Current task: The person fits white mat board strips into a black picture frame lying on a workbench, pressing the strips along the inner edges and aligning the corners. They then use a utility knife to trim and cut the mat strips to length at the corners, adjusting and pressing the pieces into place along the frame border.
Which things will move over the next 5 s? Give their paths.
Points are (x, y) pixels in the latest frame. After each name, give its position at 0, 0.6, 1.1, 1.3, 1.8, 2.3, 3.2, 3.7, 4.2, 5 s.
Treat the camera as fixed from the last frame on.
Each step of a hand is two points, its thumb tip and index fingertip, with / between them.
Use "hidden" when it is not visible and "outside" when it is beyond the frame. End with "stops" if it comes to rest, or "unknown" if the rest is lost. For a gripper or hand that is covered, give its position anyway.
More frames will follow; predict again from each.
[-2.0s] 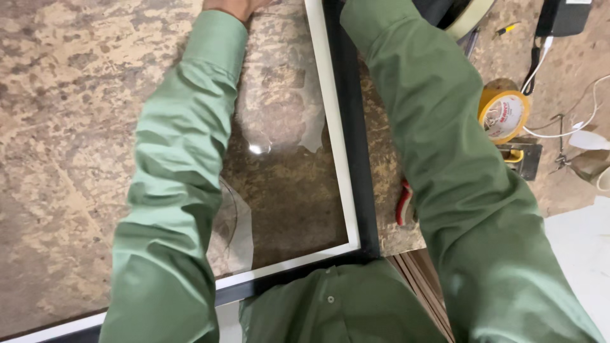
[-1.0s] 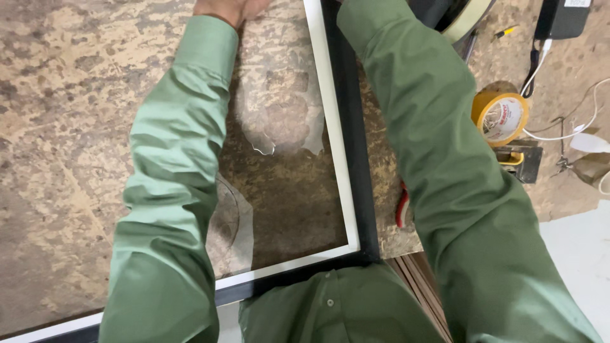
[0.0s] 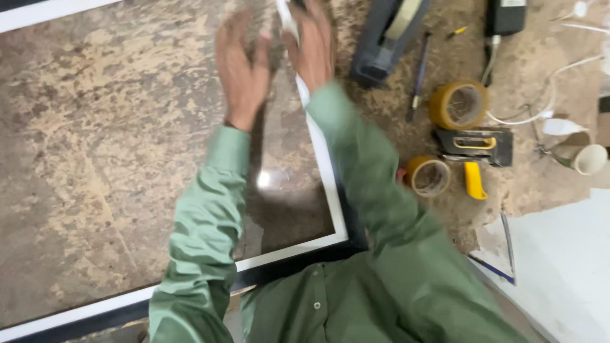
left hand: (266, 29)/(248, 4) (386, 46)/(383, 49) (374, 69)/(365, 53) (339, 41)/(337, 36) (384, 57)/(357, 14) (368, 63)/(350, 32) (233, 263)/(193, 257) unknown

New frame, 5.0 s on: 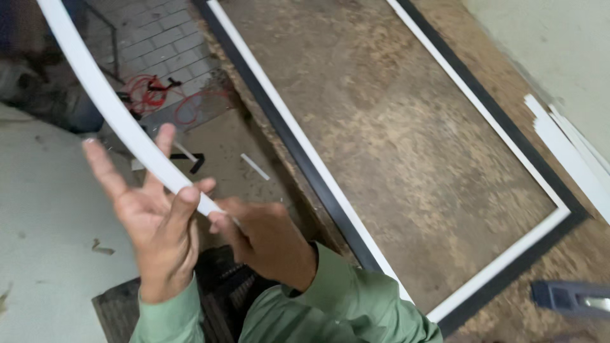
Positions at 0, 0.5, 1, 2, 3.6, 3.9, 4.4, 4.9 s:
long white mat board strip: (119, 119) (80, 114) (62, 80) outside hidden outside (229, 7) (273, 18)
left hand: (197, 187)/(96, 145) (50, 93)/outside unknown
right hand: (221, 220)/(218, 215) (189, 193)/(187, 193) (190, 181)/(188, 183) outside unknown

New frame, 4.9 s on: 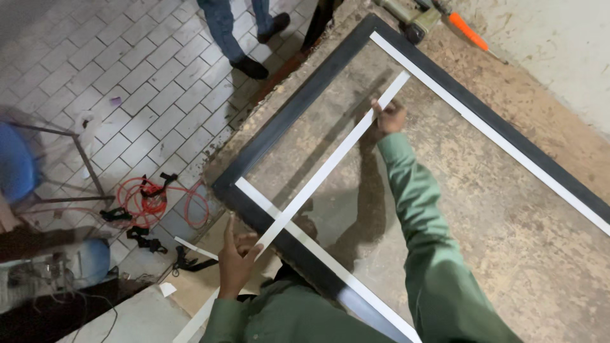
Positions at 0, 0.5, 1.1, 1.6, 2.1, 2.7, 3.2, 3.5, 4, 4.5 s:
long white mat board strip: (319, 176) (328, 164) (322, 170) (324, 168) (329, 159) (330, 155) (330, 152) (328, 150) (270, 173) (216, 185)
left hand: (262, 247)/(233, 215) (272, 229)/(244, 202) (272, 223)/(241, 200) (272, 224)/(242, 200) (275, 221)/(244, 197) (274, 220)/(246, 198) (276, 217)/(250, 194) (267, 220)/(252, 211) (207, 250)/(172, 219) (160, 265)/(130, 236)
right hand: (367, 91)/(380, 85) (375, 90)/(397, 68) (379, 87)/(399, 66) (381, 88)/(399, 66) (283, 220)/(276, 213) (279, 213)/(277, 211) (281, 212)/(280, 211) (273, 215)/(270, 213) (233, 242)/(216, 236) (183, 254)/(167, 242)

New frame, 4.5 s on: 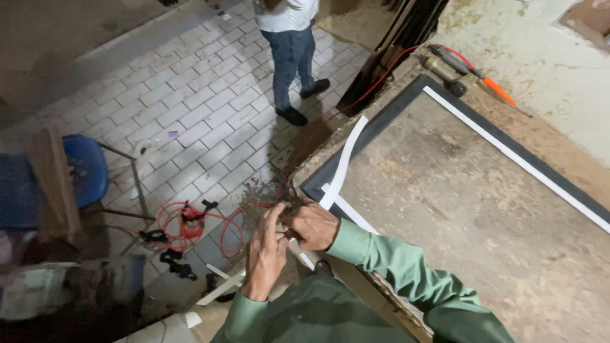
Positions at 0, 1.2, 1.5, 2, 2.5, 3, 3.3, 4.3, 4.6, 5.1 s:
long white mat board strip: (338, 176) (329, 165) (315, 170) (299, 161) (308, 157) (319, 207) (348, 189) (384, 143) stops
short white mat board offcut: hidden hidden hidden (187, 255) (227, 240) (241, 234) stops
left hand: (285, 240)/(279, 205) (276, 227)/(244, 189) (273, 221)/(239, 191) (238, 211)/(213, 191) (260, 226)/(204, 186) (252, 264)/(207, 236) (275, 243)/(241, 212) (332, 198)/(314, 180) (331, 195)/(314, 179) (327, 193)/(302, 172)
right hand: (295, 237)/(285, 225) (283, 223)/(280, 218) (293, 216)/(279, 213) (280, 197)/(272, 191) (265, 236)/(248, 215) (334, 192)/(317, 188) (380, 158)/(389, 144) (395, 114)/(411, 99) (392, 118)/(410, 101) (392, 122)/(411, 106)

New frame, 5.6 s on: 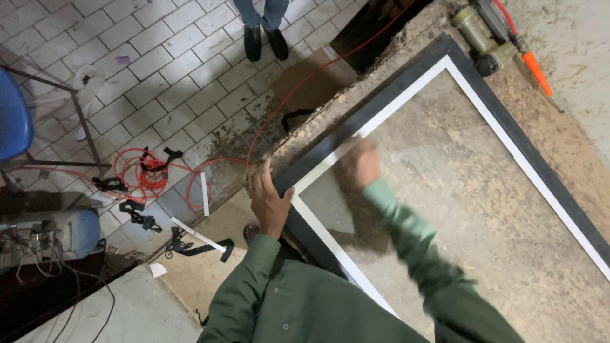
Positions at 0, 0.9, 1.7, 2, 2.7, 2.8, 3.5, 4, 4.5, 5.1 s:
left hand: (293, 190)/(268, 161) (293, 186)/(269, 156) (271, 175)/(248, 153) (274, 178)/(256, 154) (282, 180)/(271, 161) (281, 181)/(262, 156) (287, 188)/(262, 168) (290, 189)/(270, 164) (294, 185)/(271, 156) (295, 190)/(275, 154)
right hand: (350, 142)/(351, 133) (302, 200)/(305, 171) stops

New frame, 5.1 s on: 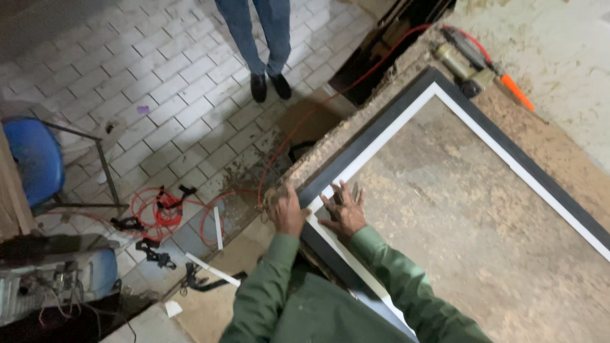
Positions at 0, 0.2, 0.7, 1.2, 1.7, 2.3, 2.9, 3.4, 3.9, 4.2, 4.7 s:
left hand: (310, 211)/(290, 179) (310, 214)/(305, 172) (310, 218)/(322, 168) (306, 217)/(328, 171) (303, 216)/(333, 168) (306, 221)/(334, 171) (301, 219)/(339, 171) (304, 224)/(339, 177) (298, 225)/(341, 182) (300, 226)/(347, 189) (301, 228)/(339, 178)
right hand: (317, 224)/(318, 194) (317, 224)/(318, 194) (319, 224)/(318, 193) (319, 225)/(319, 198) (318, 226)/(319, 199) (317, 227)/(318, 198) (317, 226)/(317, 197) (314, 229)/(314, 203) (314, 232)/(315, 203) (316, 231)/(320, 209) (312, 232)/(316, 203)

